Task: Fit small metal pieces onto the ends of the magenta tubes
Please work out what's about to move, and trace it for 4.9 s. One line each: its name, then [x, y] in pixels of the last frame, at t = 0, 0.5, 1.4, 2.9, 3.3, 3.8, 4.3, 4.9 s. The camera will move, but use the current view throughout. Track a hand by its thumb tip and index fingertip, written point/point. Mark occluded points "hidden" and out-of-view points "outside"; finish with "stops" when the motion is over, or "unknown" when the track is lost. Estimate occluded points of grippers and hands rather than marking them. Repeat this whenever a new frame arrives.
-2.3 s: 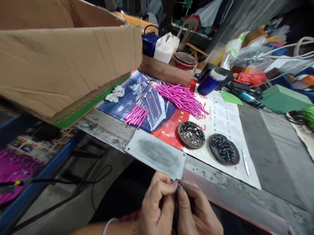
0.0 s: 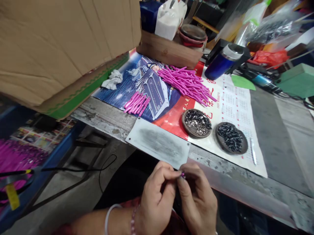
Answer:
magenta tube: [182, 175] [178, 174] [183, 185] hidden hidden hidden hidden [179, 171]
left hand: [172, 180]/[182, 181] [171, 180]/[177, 187] [176, 185]/[181, 191] [170, 148]/[176, 154] [168, 146]/[173, 151] [172, 151]/[179, 156] [160, 147]/[168, 153] [174, 172]/[179, 172]
right hand: [180, 176]/[177, 177] [179, 177]/[173, 178] [196, 170]/[191, 180] [184, 198]/[181, 205] [172, 198]/[172, 205] [162, 207]/[159, 208] [160, 205]/[159, 209] [184, 177]/[179, 178]

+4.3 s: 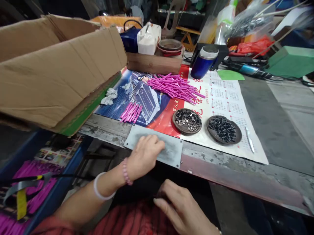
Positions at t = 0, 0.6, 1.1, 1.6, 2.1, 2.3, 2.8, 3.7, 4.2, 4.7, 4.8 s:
magenta tube: hidden [170, 166] [177, 170] [177, 175] [178, 177] hidden hidden [175, 174] [175, 177] [175, 182] [172, 180]
left hand: [154, 148]/[163, 152] [165, 167]/[170, 167] [170, 179]/[176, 168] [168, 176]/[178, 174] [171, 184]/[180, 178] [172, 185]/[181, 183] [171, 182]/[175, 182] [170, 180]/[177, 182] [171, 183]/[178, 184] [171, 188]/[177, 187] [169, 185]/[175, 184]
right hand: [157, 199]/[157, 203] [174, 171]/[170, 172] [179, 172]/[178, 178] [174, 175]/[172, 176] [176, 175]/[175, 184] [176, 173]/[178, 191] [172, 175]/[173, 184] [172, 174]/[173, 191] [174, 176]/[176, 194] [173, 184]/[173, 195] [171, 182]/[172, 191]

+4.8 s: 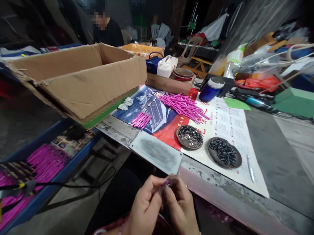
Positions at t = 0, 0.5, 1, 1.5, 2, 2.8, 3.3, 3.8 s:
magenta tube: [167, 183] [164, 186] [167, 180] [167, 155] [167, 151] [169, 150] [171, 157] [174, 158]
left hand: [164, 187]/[169, 189] [158, 190]/[165, 186] [160, 183]/[167, 183] [166, 155]/[166, 156] [167, 151]/[167, 154] [170, 149]/[172, 152] [170, 156]/[173, 158] [170, 159]/[174, 158]
right hand: [166, 184]/[165, 194] [165, 185]/[164, 198] [167, 180]/[163, 188] [177, 158]/[173, 155] [173, 153]/[172, 153] [177, 161]/[176, 156] [174, 160]/[174, 157] [173, 162]/[175, 159]

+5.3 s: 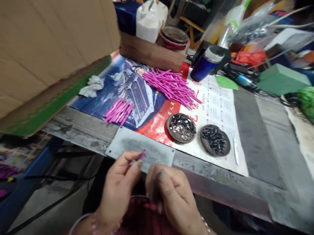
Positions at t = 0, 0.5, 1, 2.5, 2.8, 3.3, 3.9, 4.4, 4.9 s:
magenta tube: [142, 155] [143, 158] [145, 161] [158, 172] [156, 167] [157, 174] [158, 183] [158, 178] [157, 174]
left hand: [142, 162]/[142, 157] [148, 165]/[142, 156] [144, 166]/[143, 162] [149, 178]/[157, 179] [148, 173]/[155, 176] [151, 179]/[155, 187] [153, 184]/[159, 188] [146, 159]/[155, 162] [153, 160]/[159, 164]

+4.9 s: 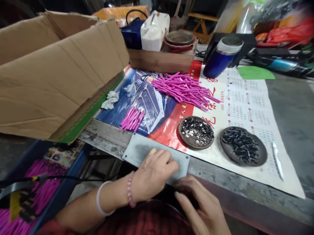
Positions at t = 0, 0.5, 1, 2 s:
left hand: [164, 166]/[171, 171] [166, 179]/[168, 179] [161, 185]/[169, 183] [166, 184]/[166, 187]
right hand: [180, 192]/[177, 193] [168, 180]/[167, 182] [168, 176]/[167, 191] [176, 176]/[173, 182]

